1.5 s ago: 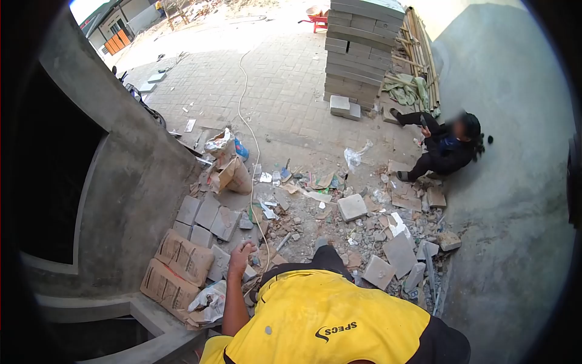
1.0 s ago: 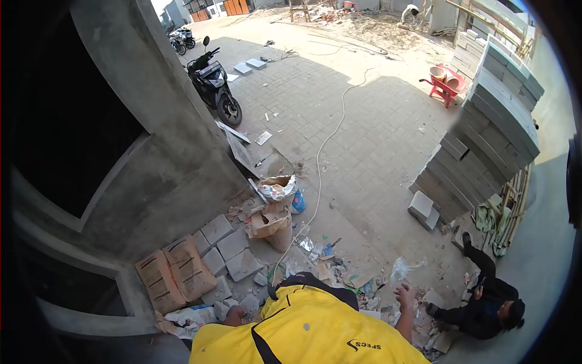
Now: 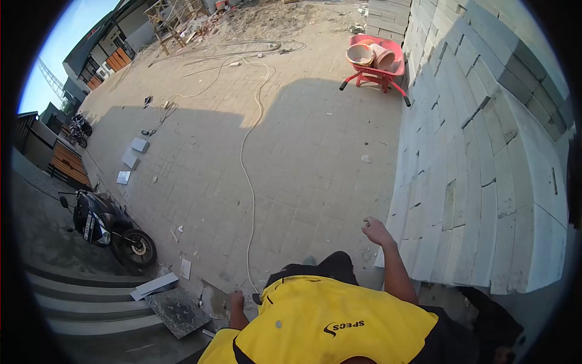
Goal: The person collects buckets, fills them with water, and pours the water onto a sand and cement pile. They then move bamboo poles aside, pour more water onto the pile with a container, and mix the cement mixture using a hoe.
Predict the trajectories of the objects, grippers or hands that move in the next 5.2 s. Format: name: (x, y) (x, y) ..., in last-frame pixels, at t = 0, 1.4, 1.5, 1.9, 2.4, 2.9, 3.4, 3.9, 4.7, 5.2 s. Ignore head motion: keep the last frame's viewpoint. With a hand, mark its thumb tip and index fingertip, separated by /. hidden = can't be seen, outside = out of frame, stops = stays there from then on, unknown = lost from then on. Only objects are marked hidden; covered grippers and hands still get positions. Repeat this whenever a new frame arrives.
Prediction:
cement-stained orange bucket: (360, 56) (360, 56) (359, 60) (358, 50) (339, 10) outside outside outside (274, 2) outside
clean orange bucket: hidden hidden hidden hidden hidden (330, 0) outside outside outside outside
left hand: (245, 287)/(242, 288) (287, 36)/(284, 40) (283, 48)/(279, 52) (283, 38)/(280, 42) (331, 10)/(331, 12) outside outside outside (272, 3)/(272, 4) outside
right hand: (365, 232)/(365, 223) (365, 58)/(372, 63) (368, 61)/(375, 64) (369, 52)/(373, 54) (343, 10)/(347, 10) outside outside outside outside outside

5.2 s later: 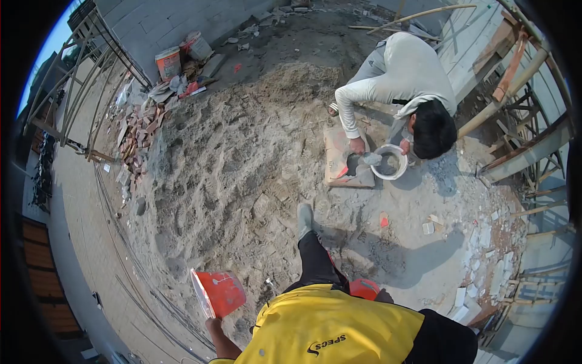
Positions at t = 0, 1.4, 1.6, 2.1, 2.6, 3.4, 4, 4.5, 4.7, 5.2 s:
cement-stained orange bucket: (218, 294) (182, 92) (178, 81) (174, 56) (179, 67) (193, 68) (192, 67) (186, 59) (185, 56) (181, 63)
clean orange bucket: (365, 290) (281, 73) (271, 46) (223, 17) (197, 48) (198, 55) stops
clear plastic bottle scoop: hidden hidden hidden (174, 52) (174, 52) (173, 59) (170, 60) (168, 41) (168, 42) (168, 57)
left hand: (219, 317)/(216, 319) (171, 95)/(172, 100) (171, 84)/(169, 89) (173, 58)/(174, 61) (183, 63)/(184, 66) (197, 62)/(196, 66) (197, 61)/(196, 66) (189, 55)/(191, 58) (187, 54)/(189, 57) (187, 57)/(185, 62)
right hand: (357, 275)/(360, 272) (294, 70)/(300, 71) (284, 42)/(289, 42) (236, 15)/(236, 15) (207, 42)/(208, 43) (176, 61)/(170, 63) (174, 60)/(172, 64) (170, 44)/(166, 40) (171, 46)/(166, 41) (169, 56)/(164, 57)

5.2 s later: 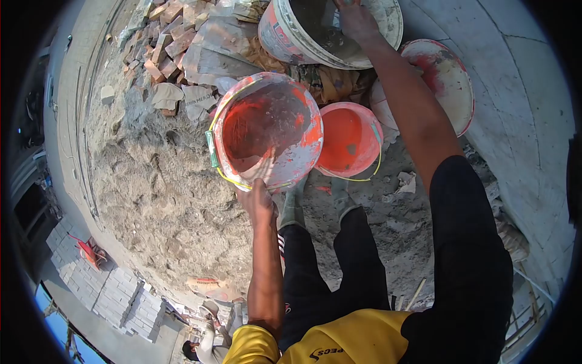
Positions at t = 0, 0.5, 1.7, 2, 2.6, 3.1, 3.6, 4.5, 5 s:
cement-stained orange bucket: (266, 132) (250, 149) (279, 121) (250, 136) (274, 162) (286, 162) (253, 190) (299, 224) (463, 204)
clean orange bucket: (348, 139) (348, 139) (348, 139) (348, 139) (348, 139) (348, 139) (348, 139) (444, 264) (380, 327)
clear plastic bottle scoop: (335, 18) hidden (342, 57) (350, 47) (358, 35) (408, 88) (405, 79) (399, 64) hidden
left hand: (259, 182)/(248, 171) (250, 198)/(239, 187) (264, 166)/(256, 151) (249, 191)/(248, 185) (271, 208)/(255, 191) (278, 204)/(262, 184) (251, 233)/(234, 218) (254, 255)/(258, 230) (440, 228)/(439, 206)
right hand: (347, 19)/outside (320, 44)/(318, 35) (343, 60)/(349, 21) (334, 37)/(335, 4) (363, 37)/(368, 0) (388, 96)/(414, 72) (367, 84)/(382, 65) (421, 280)/(428, 285) (360, 339)/(361, 348)

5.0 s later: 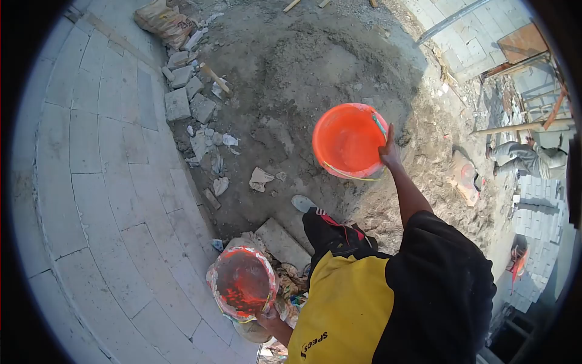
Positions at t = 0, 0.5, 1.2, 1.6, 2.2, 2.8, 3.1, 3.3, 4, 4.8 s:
cement-stained orange bucket: (243, 283) (214, 257) (187, 74) outside outside outside (156, 46) (148, 62) (175, 11) outside
clean orange bucket: (351, 141) (467, 76) (327, 227) (306, 249) (324, 194) (273, 163) (273, 100) (277, 75) (276, 30) outside
left hand: (264, 303)/(262, 308) (226, 287)/(219, 283) (172, 105)/(171, 97) (221, 6)/outside outside outside (150, 51)/(148, 53) (142, 71)/(141, 76) (161, 18)/(161, 24) outside
right hand: (381, 146)/(392, 121) (435, 40)/(438, 41) (355, 227)/(365, 221) (323, 258)/(340, 257) (334, 217)/(362, 212) (281, 170)/(309, 155) (283, 96)/(308, 86) (285, 74)/(307, 63) (288, 19)/(303, 16) outside

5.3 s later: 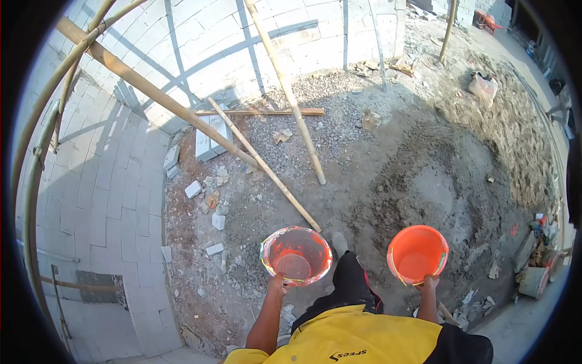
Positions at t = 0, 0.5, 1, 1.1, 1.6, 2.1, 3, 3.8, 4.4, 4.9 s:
cement-stained orange bucket: (296, 256) (334, 144) (345, 133) (343, 133) stops
clean orange bucket: (417, 255) (396, 161) (382, 147) stops
long bamboo pole: (286, 89) (286, 89) (286, 89) (286, 89) (291, 96) (263, 80) (275, 125) stops
slim bamboo pole: (265, 167) (265, 167) (265, 167) (265, 167) (265, 167) (265, 167) (265, 167) (263, 157) (297, 86) (323, 67)
left hand: (282, 272)/(281, 271) (322, 157)/(321, 156) (339, 142)/(335, 143) (339, 142)/(336, 146) (292, 91)/(283, 93) (301, 98)/(300, 101) (285, 188)/(275, 195) (282, 164)/(281, 167) (314, 80)/(320, 85) (284, 57)/(291, 63)
right hand: (425, 277)/(431, 270) (397, 178)/(402, 181) (379, 162)/(379, 166) (377, 163)/(376, 170) (324, 208)/(340, 202) (339, 166)/(344, 153) (330, 202)/(339, 197) (305, 188)/(314, 171) (370, 82)/(362, 72) (355, 61)/(344, 45)

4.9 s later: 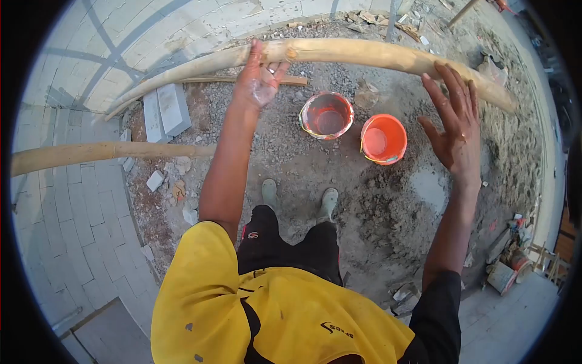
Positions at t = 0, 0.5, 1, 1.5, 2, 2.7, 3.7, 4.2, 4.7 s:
slim bamboo pole: (327, 50) (207, 91) stops
wooden-handled hoe: (420, 303) (420, 303) (420, 303) (420, 303) (420, 303) (421, 304) (409, 213) (385, 205) (360, 225)
left hand: (256, 48)/(269, 51) (233, 210)/(224, 208) (264, 233)/(253, 220) (306, 267)/(291, 264) (365, 266)/(352, 249) (351, 294)/(343, 288) (431, 226)/(428, 226) (416, 229)/(414, 226) (382, 235)/(380, 235)
right hand: (430, 116)/(428, 77) (296, 287)/(287, 289) (274, 312)/(284, 313) (304, 326)/(307, 317) (351, 316)/(345, 316) (430, 317)/(433, 317) (392, 242)/(392, 243) (375, 248)/(379, 248) (350, 264)/(351, 264)

